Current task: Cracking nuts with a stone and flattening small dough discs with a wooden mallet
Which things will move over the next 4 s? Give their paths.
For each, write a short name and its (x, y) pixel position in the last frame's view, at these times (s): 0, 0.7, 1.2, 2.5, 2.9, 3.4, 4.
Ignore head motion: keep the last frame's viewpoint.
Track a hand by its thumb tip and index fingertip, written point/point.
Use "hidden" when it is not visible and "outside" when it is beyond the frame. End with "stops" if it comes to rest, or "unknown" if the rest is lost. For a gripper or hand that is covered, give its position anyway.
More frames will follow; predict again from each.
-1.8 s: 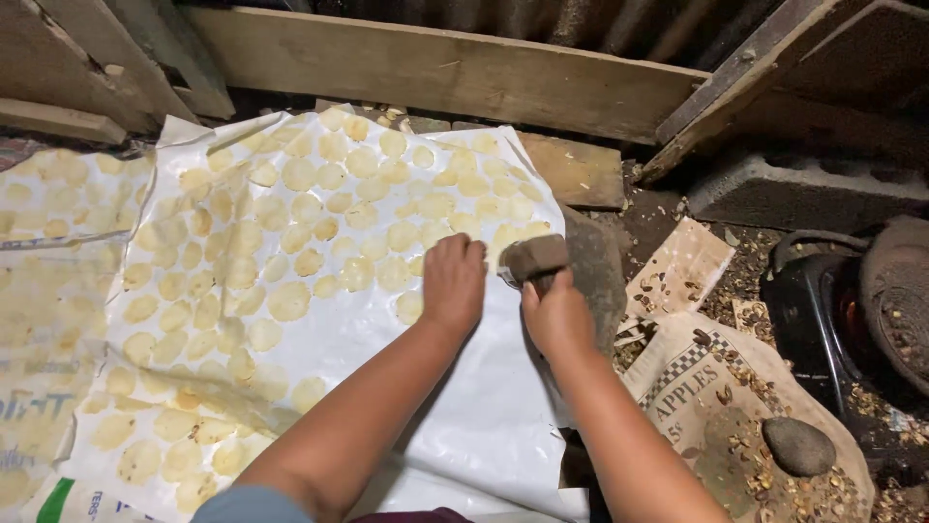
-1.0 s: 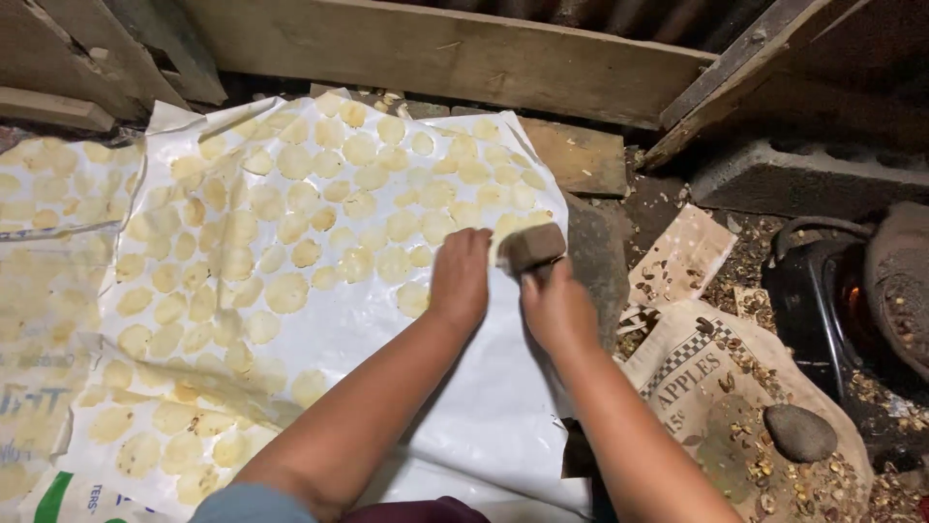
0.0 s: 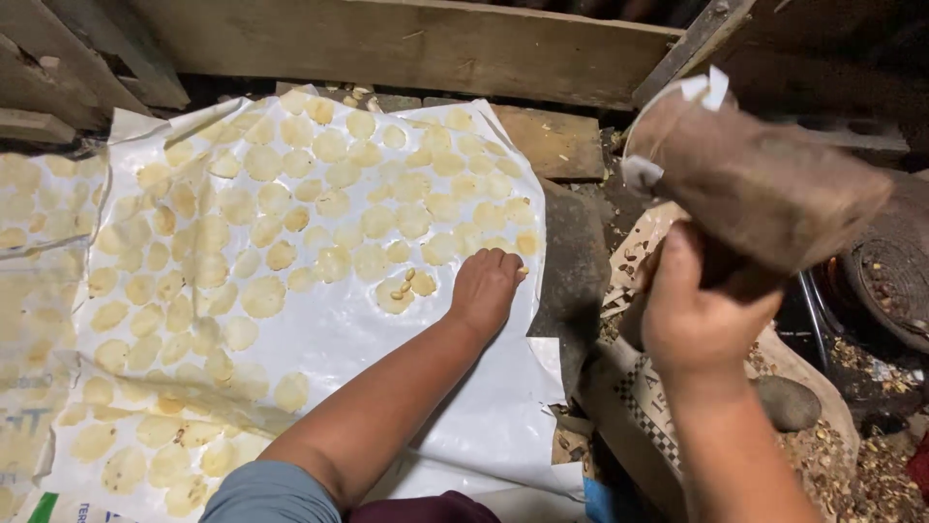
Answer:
mallet: (743, 196) (538, 268) (598, 261) (498, 272) (515, 238) (572, 196) (481, 231)
left hand: (521, 274)/(514, 269) (445, 274)/(446, 267) (507, 273)/(515, 248) (426, 283)/(427, 258) (382, 295)/(386, 286) (448, 281)/(442, 239) (393, 269)/(364, 239)
right hand: (673, 235)/(682, 224) (530, 296)/(563, 283) (569, 293)/(591, 277) (498, 305)/(531, 285) (504, 271)/(544, 248) (515, 247)/(546, 234) (474, 266)/(507, 250)

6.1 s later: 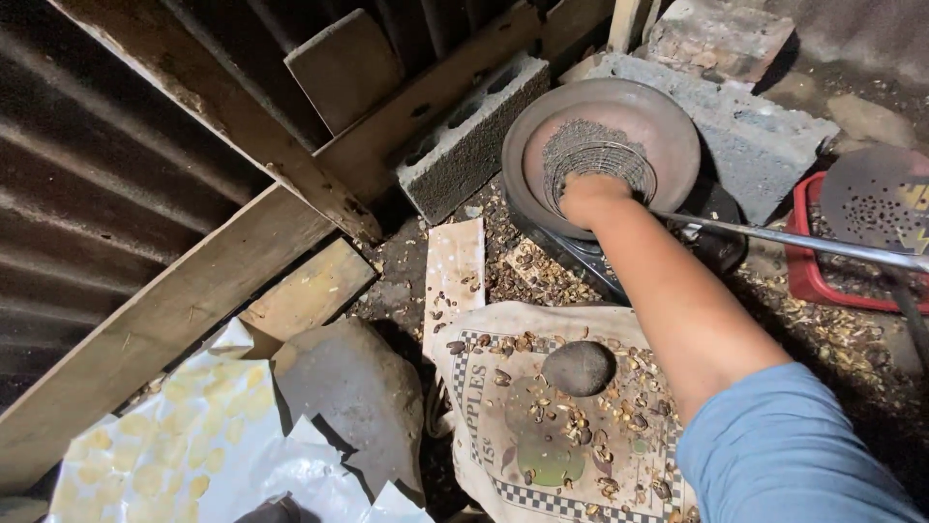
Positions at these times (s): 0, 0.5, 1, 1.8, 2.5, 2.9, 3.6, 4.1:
small oval stone: (578, 368) (578, 368) (578, 368) (555, 437) (540, 416) (552, 411) (544, 408) (544, 412)
handful of nuts: hidden (562, 219) hidden hidden (534, 462) stops
right hand: (564, 193)/(578, 179) (550, 231)/(542, 232) (583, 431)/(593, 437) (554, 458)/(541, 413) (542, 446)/(536, 404) (543, 438)/(542, 394) (538, 442)/(537, 399) (542, 453)/(536, 409)

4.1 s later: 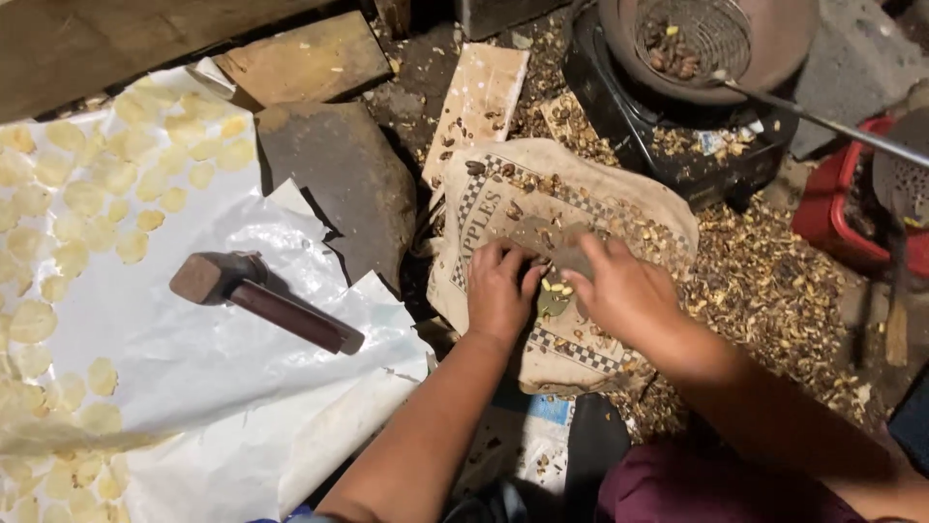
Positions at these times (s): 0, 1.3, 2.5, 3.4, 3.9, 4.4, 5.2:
small oval stone: (575, 253) (557, 248) (564, 253) (573, 260) (525, 230) (585, 238) (640, 230)
left hand: (542, 274)/(531, 260) (527, 263)/(523, 250) (534, 267)/(531, 254) (520, 278)/(496, 243) (515, 282)/(497, 245) (520, 279)/(505, 241) (558, 303)/(568, 297)
right hand: (569, 283)/(574, 245) (555, 263)/(538, 229) (564, 277)/(557, 241) (556, 278)/(555, 239) (525, 257)/(530, 221) (568, 252)/(564, 214) (574, 276)/(576, 270)

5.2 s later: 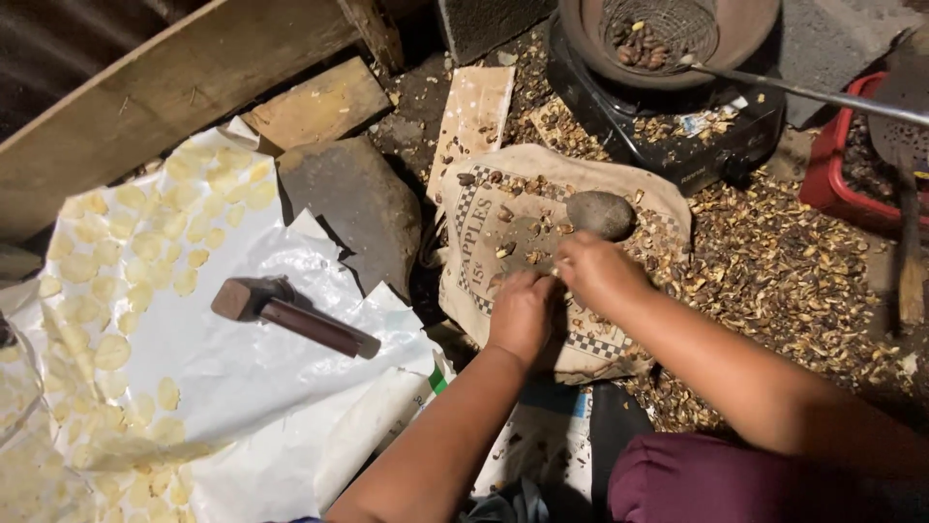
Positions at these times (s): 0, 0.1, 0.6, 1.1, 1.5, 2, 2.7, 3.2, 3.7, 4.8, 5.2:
mallet: (290, 315) (290, 315) (290, 315) (290, 315) (290, 315) (290, 315) (290, 315) (290, 315) (290, 315) (309, 277) (237, 197)
handful of nuts: (550, 286) (550, 286) (550, 286) (550, 286) (550, 286) (550, 286) (557, 275) (562, 265) (552, 279) hidden hidden
left hand: (546, 292)/(555, 285) (538, 298)/(548, 290) (517, 305)/(515, 293) (512, 290)/(516, 297) (549, 316)/(545, 305) (511, 286)/(522, 286) (498, 261)/(508, 244) (503, 249)/(530, 255) (539, 263)/(561, 246) (246, 249)/(254, 245) (248, 256)/(243, 253)
right hand: (562, 265)/(564, 259) (552, 271)/(555, 267) (579, 274)/(570, 265) (569, 286)/(571, 276) (579, 273)/(579, 265) (576, 283)/(570, 281) (552, 284)/(545, 281) (583, 264)/(553, 252) (568, 273)/(553, 264) (294, 306)/(321, 276) (222, 237)/(252, 215)

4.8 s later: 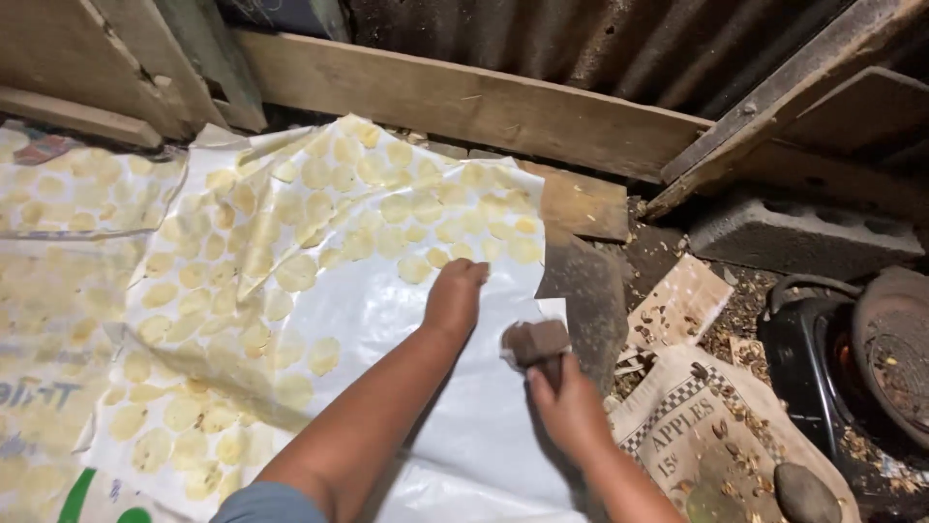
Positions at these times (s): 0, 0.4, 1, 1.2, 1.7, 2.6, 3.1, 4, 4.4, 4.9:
mallet: (537, 349) (553, 250) (534, 259) (601, 217) (532, 240) (502, 261) (487, 271) (470, 252) (483, 237) (444, 273)
handful of nuts: hidden hidden hidden (497, 272) hidden hidden hidden hidden (415, 279) hidden
left hand: (481, 275)/(484, 274) (484, 284)/(479, 277) (481, 282)/(486, 272) (501, 278)/(502, 258) (453, 292)/(453, 285) (446, 289)/(451, 275) (434, 292)/(433, 277) (419, 295)/(422, 288) (427, 296)/(428, 270) (413, 324)/(407, 306)
right hand: (526, 372)/(553, 358) (530, 277)/(555, 275) (522, 276)/(545, 283) (566, 249)/(585, 259) (522, 270)/(547, 274) (490, 275)/(511, 286) (481, 295)/(507, 294) (465, 281)/(482, 284) (474, 269)/(501, 287) (449, 301)/(477, 298)

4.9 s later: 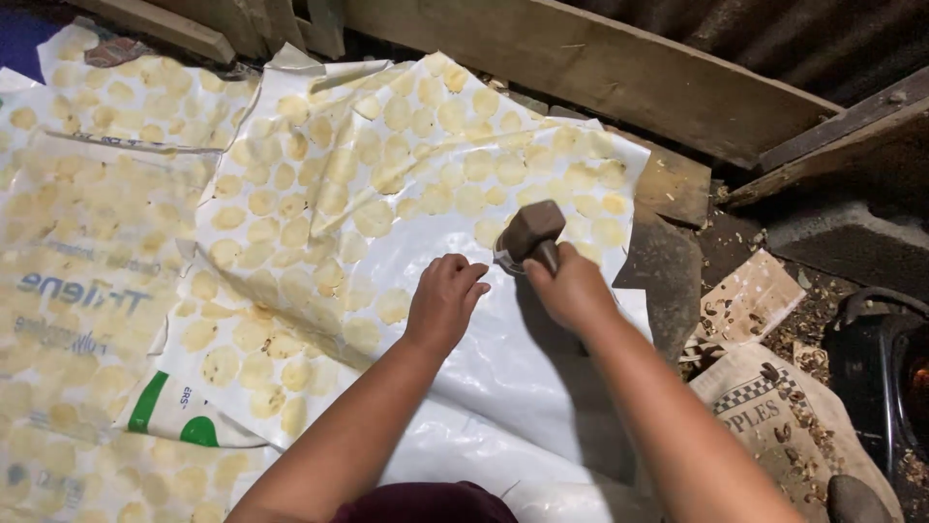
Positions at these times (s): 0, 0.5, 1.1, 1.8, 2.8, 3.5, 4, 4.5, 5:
mallet: (533, 240) (540, 239) (507, 250) (609, 246) (622, 318) stops
white plastic sheet with yellow discs: (404, 279) (404, 279) (412, 294) (424, 285) (724, 329) stops
left hand: (488, 287)/(484, 268) (484, 275)/(481, 268) (450, 252)/(419, 218) (478, 274)/(449, 234) unknown
right hand: (530, 270)/(555, 270) (531, 259)/(557, 272) (504, 274)/(530, 275) (587, 271)/(612, 280) outside outside outside outside outside

